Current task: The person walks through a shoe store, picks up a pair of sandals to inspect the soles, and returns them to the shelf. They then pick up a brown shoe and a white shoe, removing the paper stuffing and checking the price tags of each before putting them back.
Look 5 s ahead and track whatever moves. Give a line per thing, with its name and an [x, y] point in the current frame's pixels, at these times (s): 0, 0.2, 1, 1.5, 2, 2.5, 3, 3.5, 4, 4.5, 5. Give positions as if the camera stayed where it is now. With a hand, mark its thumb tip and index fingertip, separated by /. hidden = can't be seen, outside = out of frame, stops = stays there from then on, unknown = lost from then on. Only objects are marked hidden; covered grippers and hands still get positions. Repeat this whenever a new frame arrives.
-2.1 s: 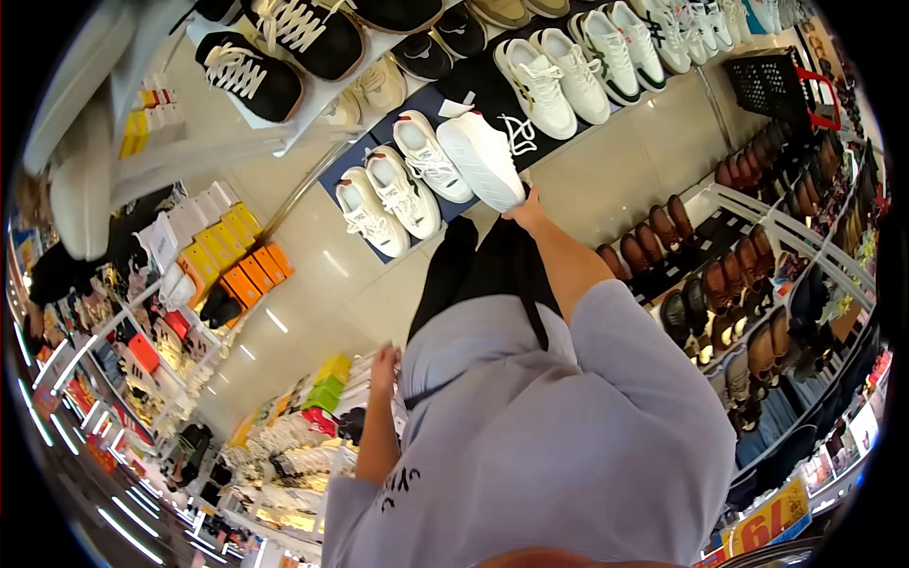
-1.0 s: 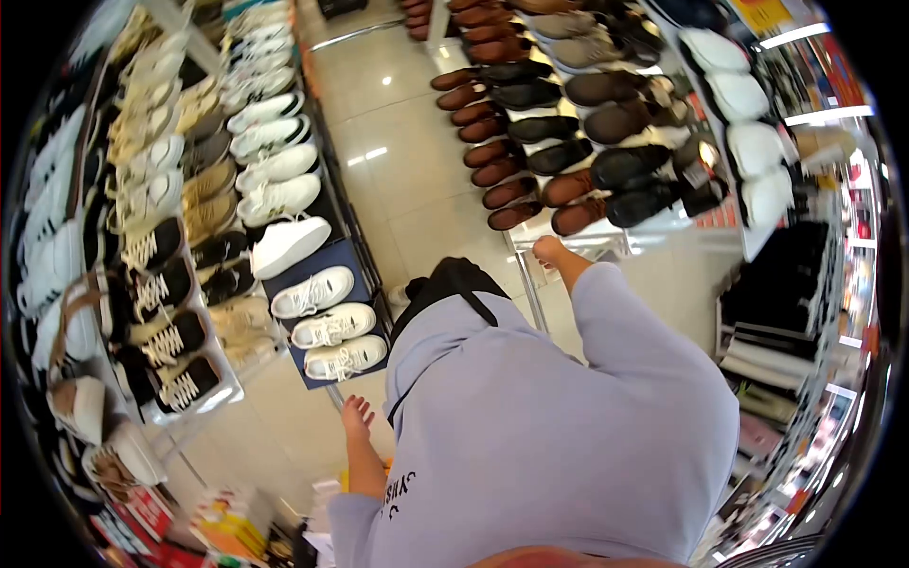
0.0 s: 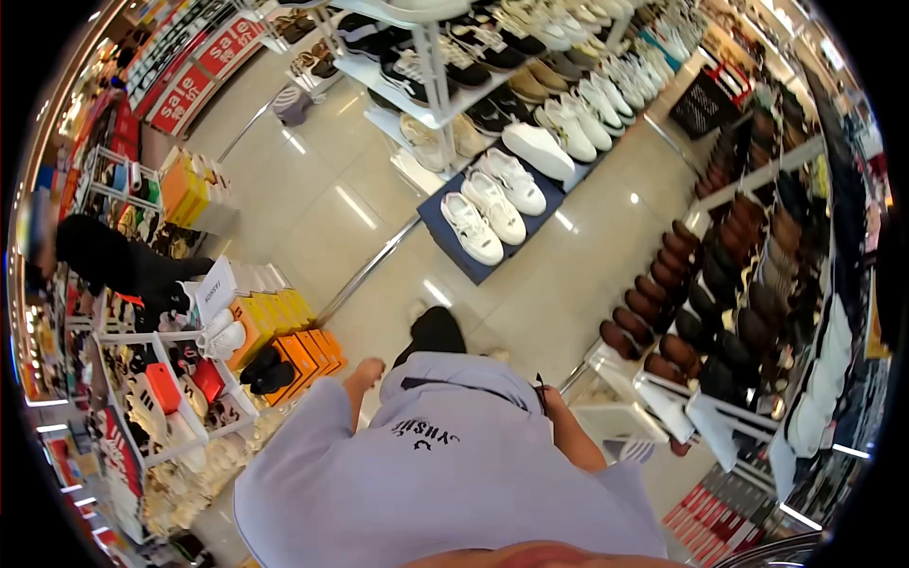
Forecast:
left hand: [385, 365]/[388, 365] [373, 376]/[372, 379] [245, 205]/[250, 207] [229, 228]/[232, 229] [192, 140]/[193, 140] [196, 106]/[196, 107] [182, 118]/[181, 119] [195, 53]/[197, 55] [220, 38]/[221, 42] outside outside
right hand: [534, 390]/[533, 384] [533, 356]/[531, 351] [405, 232]/[406, 238] [283, 79]/[285, 83] [288, 86]/[288, 88] [241, 56]/[244, 58] outside outside outside outside outside

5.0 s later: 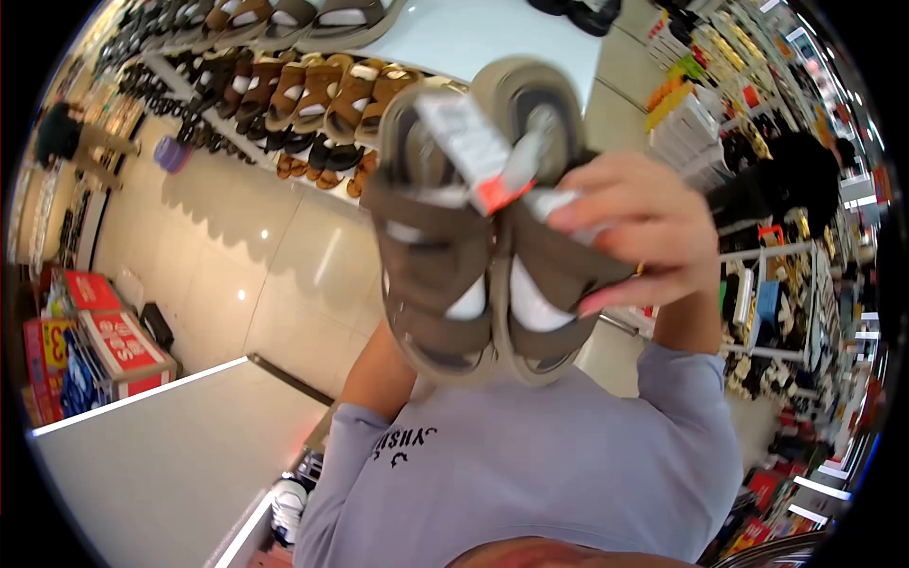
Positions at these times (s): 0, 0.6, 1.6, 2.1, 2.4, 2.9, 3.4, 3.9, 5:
olive-brown slide sandal: [547, 234] [313, 242] [183, 296] [155, 222] [163, 181] [201, 147] [175, 148] hidden [125, 143]
olive-brown slide sandal: [433, 241] [308, 314] [175, 358] [115, 281] [107, 220] [141, 173] [132, 179] [107, 200] [127, 126]
white paper shoe stuffing: [547, 263] [311, 231] [166, 273] [150, 212] [155, 171] [198, 137] [171, 146] hidden hidden
left hand: [388, 187]/[446, 162] [249, 291]/[272, 247] [132, 339]/[142, 310] [81, 273]/[90, 256] [69, 249]/[84, 215] [110, 147]/[109, 144] [98, 160]/[98, 154] [76, 187]/[71, 181] [108, 96]/[112, 92]
right hand: [590, 286]/[599, 235] [281, 292]/[239, 241] [163, 324]/[177, 282] [145, 231]/[159, 206] [161, 183]/[164, 173] [196, 156]/[197, 150] [162, 166]/[167, 163] [113, 191]/[113, 201] [137, 132]/[131, 142]

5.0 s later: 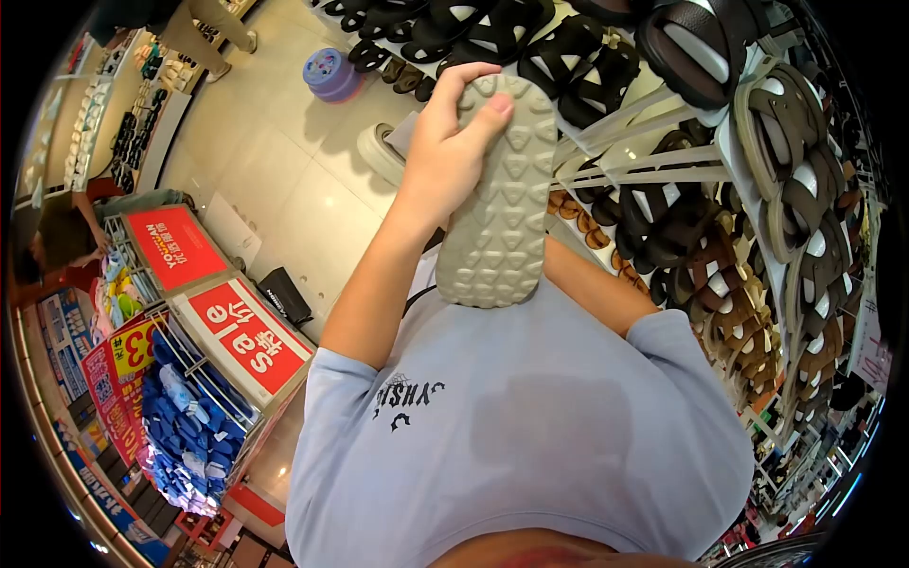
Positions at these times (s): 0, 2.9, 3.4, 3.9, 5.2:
olive-brown slide sandal: [386, 151] hidden hidden [647, 312] [610, 501]
olive-brown slide sandal: [497, 195] [460, 464] [542, 459] [618, 429] [633, 543]
left hand: [509, 100]/[503, 74] [475, 467]/[543, 459] [563, 456]/[622, 449] [645, 425]/[679, 426] [676, 526]/[687, 511]

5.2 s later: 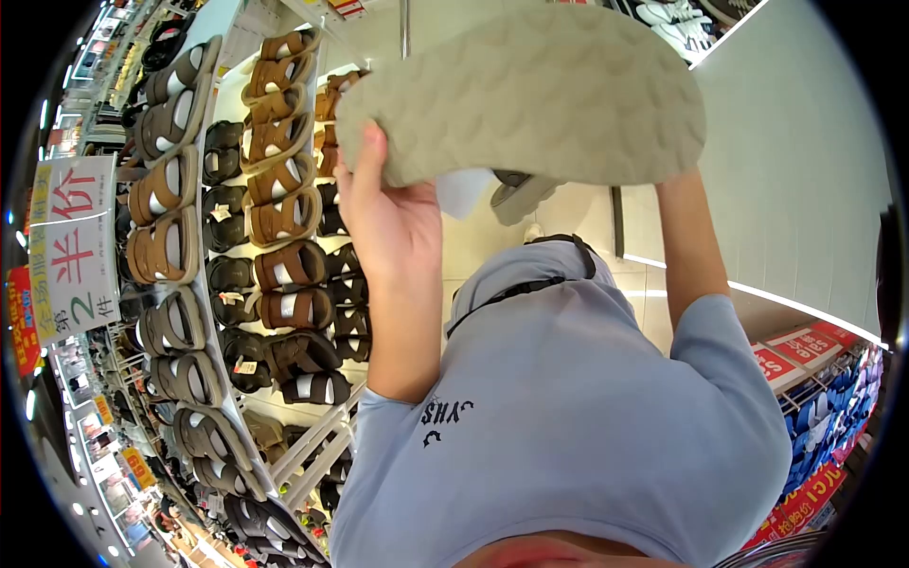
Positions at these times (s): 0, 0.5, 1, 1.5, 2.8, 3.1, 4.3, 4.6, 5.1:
olive-brown slide sandal: [520, 196] [581, 112] [396, 78] [339, 98] outside outside outside outside outside
olive-brown slide sandal: [523, 99] [496, 51] [282, 134] [263, 141] outside outside outside outside outside
left hand: [376, 130]/[357, 116] [459, 133]/[438, 116] [276, 207]/[303, 182] [288, 203]/[300, 179] outside outside outside outside outside
right hand: [668, 82]/[620, 59] outside outside/[414, 6] [329, 12]/[355, 38] outside outside outside outside outside

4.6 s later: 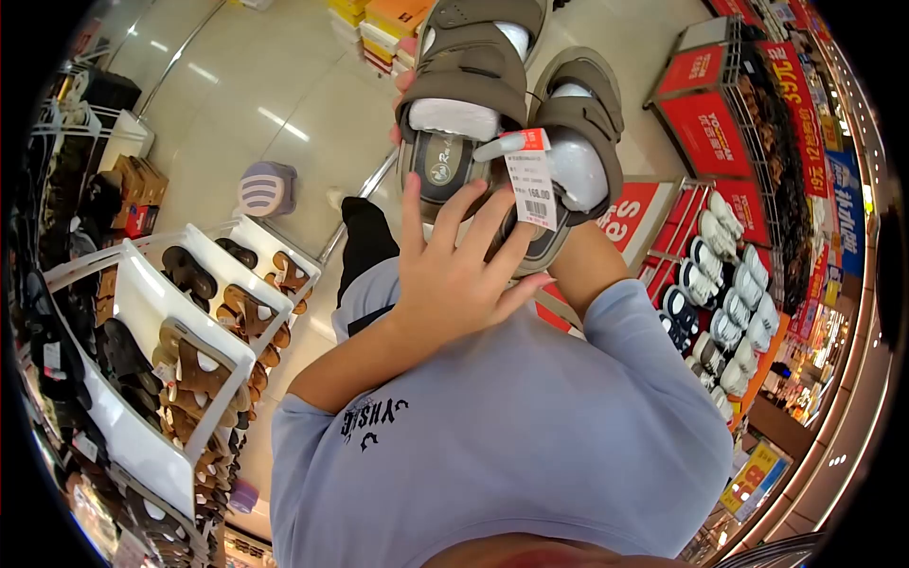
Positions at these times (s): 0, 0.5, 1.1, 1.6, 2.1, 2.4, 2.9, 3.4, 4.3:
olive-brown slide sandal: [571, 153] outside outside outside outside hidden hidden hidden hidden
olive-brown slide sandal: [463, 97] outside outside [145, 11] [114, 28] hidden hidden hidden hidden
white paper shoe stuffing: [575, 168] outside outside outside outside hidden hidden hidden hidden
left hand: [537, 275]/[522, 222] [247, 20]/[222, 18] outside outside unknown
right hand: [541, 93]/[410, 45] outside outside outside outside unknown

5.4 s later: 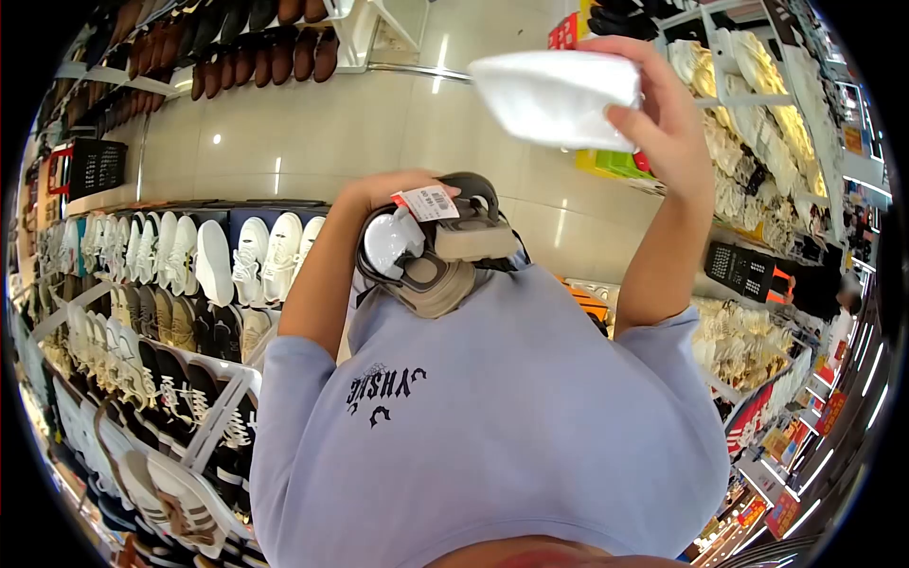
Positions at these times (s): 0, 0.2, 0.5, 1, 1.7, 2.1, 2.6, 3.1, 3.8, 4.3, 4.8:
olive-brown slide sandal: [469, 220] [434, 157] [459, 26] outside outside outside outside hidden hidden hidden hidden
olive-brown slide sandal: [412, 266] [380, 211] [404, 71] outside outside outside outside hidden hidden hidden hidden
white paper shoe stuffing: [557, 99] [527, 70] [519, 51] outside hidden outside outside hidden hidden hidden hidden
left hand: [451, 182]/[452, 193] [410, 113]/[417, 121] outside outside outside outside unknown
right hand: [604, 115]/[584, 54] [557, 71]/[557, 49] [544, 43]/[541, 41] outside unknown

